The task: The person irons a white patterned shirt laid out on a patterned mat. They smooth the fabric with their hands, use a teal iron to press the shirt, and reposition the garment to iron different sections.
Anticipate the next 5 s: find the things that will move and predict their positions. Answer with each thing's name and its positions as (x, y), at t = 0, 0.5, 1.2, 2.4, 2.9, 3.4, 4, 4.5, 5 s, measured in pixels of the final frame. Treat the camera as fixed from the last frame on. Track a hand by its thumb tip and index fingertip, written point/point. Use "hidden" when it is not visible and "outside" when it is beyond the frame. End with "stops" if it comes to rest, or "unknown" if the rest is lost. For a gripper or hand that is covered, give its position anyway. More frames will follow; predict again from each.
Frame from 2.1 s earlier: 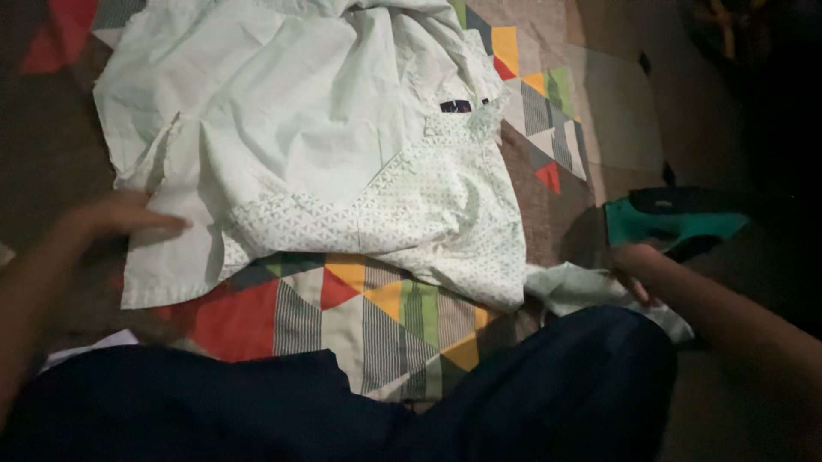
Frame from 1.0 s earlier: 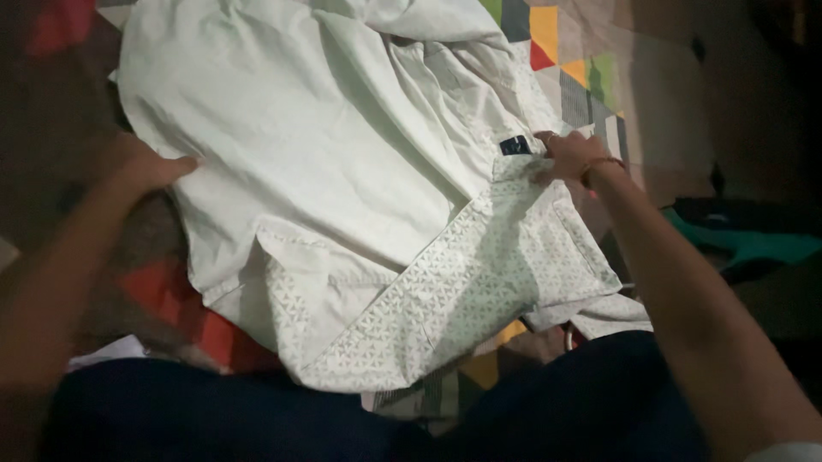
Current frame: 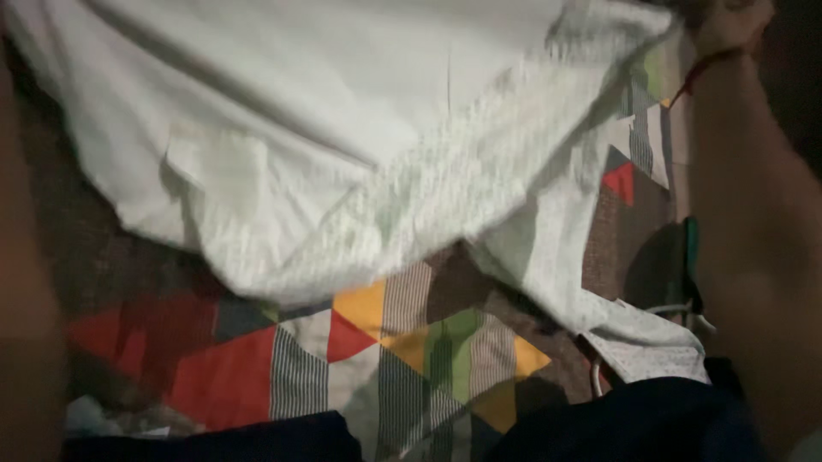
white patterned shirt: (360, 109) (370, 88) (367, 100) (345, 116) (349, 89) (353, 88) (361, 144) (361, 137) (377, 107)
left hand: (111, 64)/(90, 49) (200, 201)/(176, 138) (229, 196)/(214, 174) (182, 142)/(184, 138) unknown
right hand: (698, 9)/(697, 6) (596, 276)/(599, 271) (570, 184)/(581, 173) (564, 93)/(571, 76) (576, 28)/(583, 4) (555, 231)/(554, 221) (601, 310)/(593, 300) (574, 55)/(618, 47) (623, 30)/(639, 18)

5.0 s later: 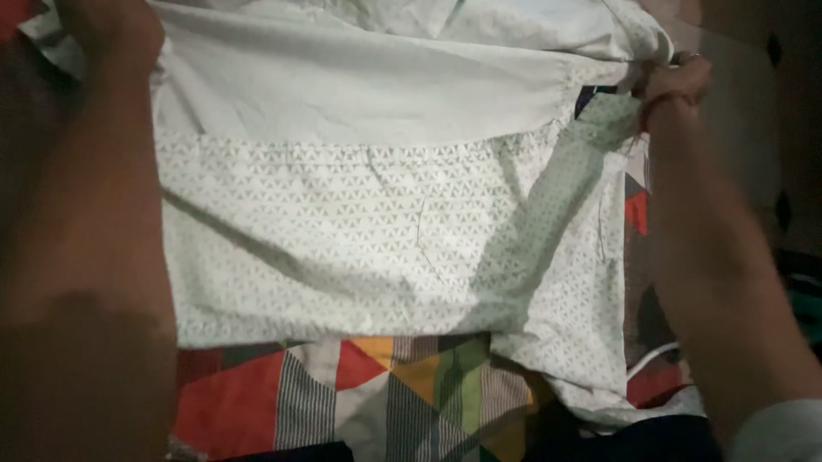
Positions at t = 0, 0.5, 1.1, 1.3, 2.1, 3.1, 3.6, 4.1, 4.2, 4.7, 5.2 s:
white patterned shirt: (392, 160) (382, 160) (390, 155) (394, 157) (392, 150) (373, 187) (372, 172) (368, 166) (359, 166) stops
left hand: outside (163, 103)/(121, 81) (117, 88)/(98, 76) (146, 64)/(139, 57) (150, 200)/(138, 193) (168, 295)/(139, 280) (168, 76)/(112, 67) (113, 62)/(87, 48) (105, 67)/(87, 50) (129, 118)/(102, 102) (126, 152)/(90, 135)
right hand: (650, 68)/(668, 54) (619, 133)/(639, 120) (672, 135)/(682, 127) (668, 134)/(681, 126) (618, 249)/(633, 252) (654, 343)/(652, 340) (614, 149)/(634, 139) (619, 139)/(633, 140) (618, 141)/(634, 141) (631, 145)/(647, 144) (642, 149)/(653, 146)

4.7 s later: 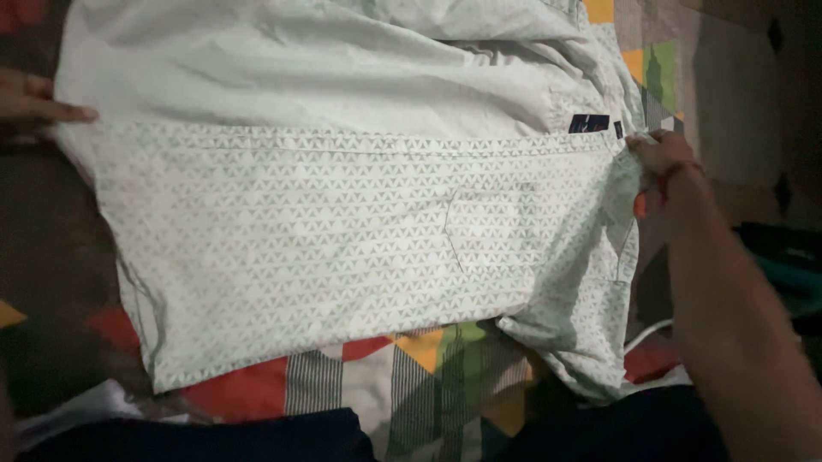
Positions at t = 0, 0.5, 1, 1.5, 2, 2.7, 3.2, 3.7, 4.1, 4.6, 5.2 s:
white patterned shirt: (360, 154) (354, 154) (348, 152) (348, 149) (359, 146) (383, 149) (355, 147) (366, 164) (370, 163) (363, 163) (359, 156)
left hand: (117, 103)/(86, 84) (115, 138)/(76, 120) (83, 123)/(63, 115) (145, 126)/(150, 123) (529, 355)/(546, 340) (494, 331)/(480, 302) (499, 306)/(495, 316) (242, 322)/(214, 304) (188, 323)/(146, 327) (154, 346)/(135, 324) (378, 240)/(367, 183)
right hand: (630, 141)/(645, 139) (640, 145)/(651, 142) (654, 135)/(666, 132) (634, 162)/(652, 150) (592, 307)/(600, 313) (648, 383)/(646, 372) (669, 383)/(659, 366) (610, 270)/(625, 270) (610, 267)/(621, 264) (608, 262)/(627, 260) (473, 230)/(470, 186)

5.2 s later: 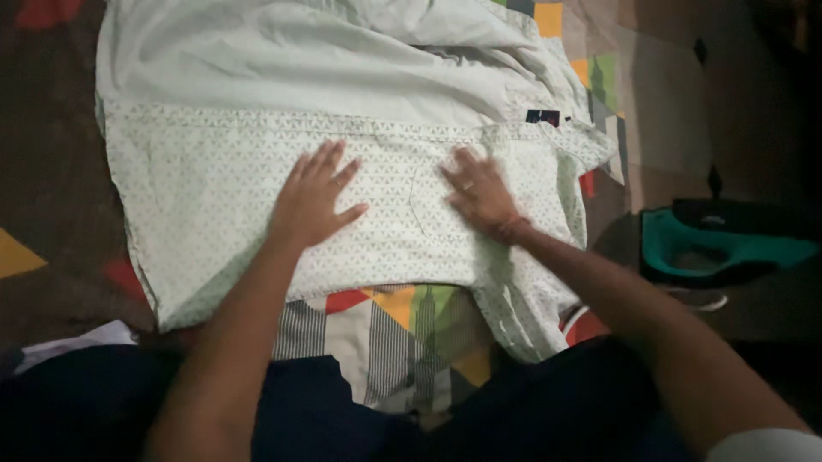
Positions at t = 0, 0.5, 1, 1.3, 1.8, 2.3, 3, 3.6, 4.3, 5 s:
white patterned shirt: (347, 135) (343, 135) (345, 133) (343, 132) (338, 138) (353, 136) (364, 145) (358, 140) (350, 143) (350, 138)
left hand: (364, 205)/(354, 157) (229, 131)/(206, 101) (124, 114)/(101, 107) (207, 109)/(187, 87) (415, 185)/(400, 142) (212, 135)/(154, 100) (223, 193)/(158, 186) (172, 197)/(110, 197) (197, 183)/(139, 171) (292, 190)/(262, 158)
right hand: (448, 201)/(444, 163) (556, 146)/(567, 119) (588, 123)/(590, 118) (553, 125)/(568, 106) (505, 161)/(517, 136) (522, 160)/(537, 137) (522, 157)/(537, 135) (526, 162)/(543, 137) (571, 198)/(571, 183) (662, 265)/(705, 279)

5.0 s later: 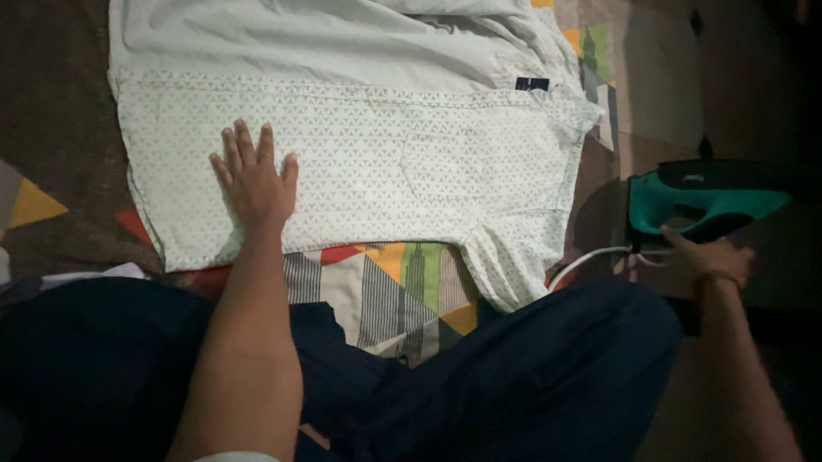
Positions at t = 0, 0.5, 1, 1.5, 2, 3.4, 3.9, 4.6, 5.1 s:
white patterned shirt: (347, 103) (347, 103) (350, 100) (332, 92) (343, 96) (334, 77) stops
teal and black iron: (704, 200) (715, 176) (485, 155) (409, 150) (547, 194) (554, 119) (548, 109) (537, 132) (573, 116)
left hand: (293, 158)/(263, 125) (290, 163)/(264, 127) (208, 202)/(192, 135) (200, 206)/(183, 155) (197, 200)/(178, 151) (377, 145)/(367, 104) (346, 141)/(321, 100) (319, 149)/(287, 113) (323, 153)/(294, 116)
right hand: (664, 236)/(707, 250) (720, 172)/(729, 172) (497, 145)/(507, 126) (402, 130)/(431, 121) (557, 153)/(579, 165) (559, 86)/(584, 97) (557, 73)/(582, 79) (531, 107)/(559, 107) (585, 85)/(615, 93)

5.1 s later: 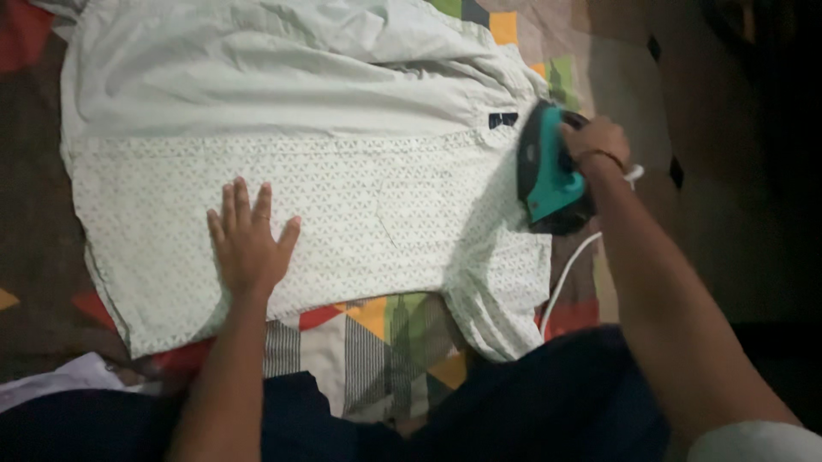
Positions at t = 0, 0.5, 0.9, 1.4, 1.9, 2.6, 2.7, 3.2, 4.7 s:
teal and black iron: (555, 169) (578, 177) (516, 202) (514, 200) (536, 179) (463, 211) (462, 202) (462, 186) (425, 228)
left hand: (297, 221)/(264, 184) (296, 218)/(261, 181) (294, 217)/(260, 181) (293, 217)/(259, 181) (294, 219)/(260, 182) (275, 218)/(235, 180) (271, 216)/(231, 178) (273, 217)/(234, 179) (218, 221)/(174, 189)
right hand: (563, 130)/(592, 136) (581, 143)/(606, 148) (509, 173)/(536, 169) (508, 168)/(535, 164) (527, 156)/(555, 135) (447, 192)/(471, 168) (447, 184)/(471, 160) (451, 174)/(472, 143) (419, 227)/(433, 190)

